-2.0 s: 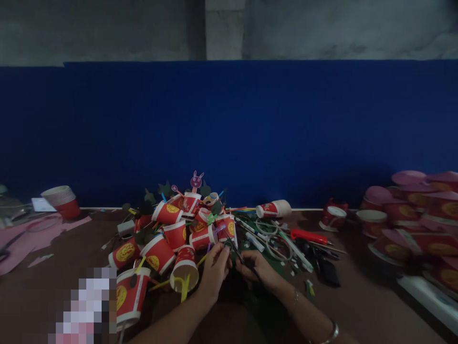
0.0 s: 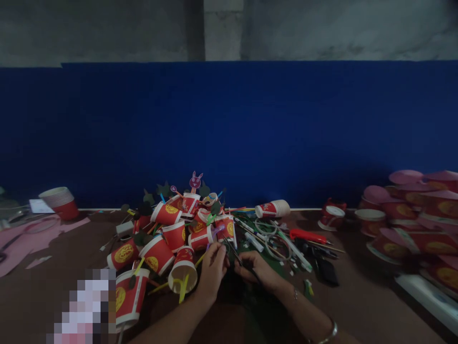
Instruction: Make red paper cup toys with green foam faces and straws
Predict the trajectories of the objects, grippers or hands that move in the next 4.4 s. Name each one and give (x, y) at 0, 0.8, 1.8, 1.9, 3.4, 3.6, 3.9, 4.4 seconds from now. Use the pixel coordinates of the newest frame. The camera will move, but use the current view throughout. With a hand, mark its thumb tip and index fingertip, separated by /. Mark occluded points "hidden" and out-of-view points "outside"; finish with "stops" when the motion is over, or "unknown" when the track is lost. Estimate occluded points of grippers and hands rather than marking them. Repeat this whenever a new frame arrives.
black-handled scissors: (240, 264) (240, 264) (259, 244) (259, 244) (255, 249) (255, 250) (243, 264) (242, 264)
green foam face cutout: (227, 248) (227, 248) (249, 293) (249, 293) (235, 257) (228, 246) (223, 244) (225, 246)
plain green foam piece: hidden hidden (235, 253) (236, 253) (230, 251) (224, 243) stops
left hand: (227, 245)/(224, 256) (228, 246)/(225, 258) (232, 280)/(246, 266) (231, 280)/(245, 264) unknown
right hand: (232, 274)/(239, 273) (233, 275)/(239, 275) (247, 242)/(251, 246) (248, 241)/(251, 246) (242, 253)/(246, 248) (243, 250)/(243, 250) (233, 267)/(233, 268) (229, 268)/(235, 271)

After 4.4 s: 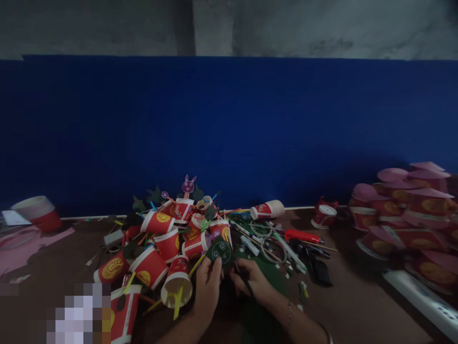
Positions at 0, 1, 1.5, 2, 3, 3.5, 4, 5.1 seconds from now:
left hand: (220, 257)/(218, 273) (220, 258)/(220, 270) (220, 257)/(220, 269) (219, 256)/(219, 264) (217, 253)/(218, 260) (218, 254)/(219, 261) (217, 254)/(220, 256) (219, 255)/(221, 263)

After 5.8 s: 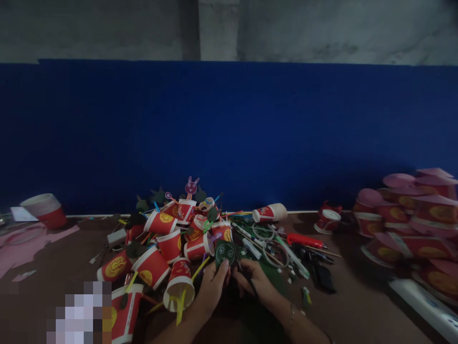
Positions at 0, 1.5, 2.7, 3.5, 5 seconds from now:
left hand: (228, 260)/(225, 277) (229, 260)/(224, 274) (226, 258)/(220, 277) (230, 260)/(223, 275) (230, 261)/(229, 265)
right hand: (229, 275)/(235, 279) (229, 276)/(237, 279) (228, 277)/(237, 280) (229, 277)/(236, 280) (229, 277)/(229, 253)

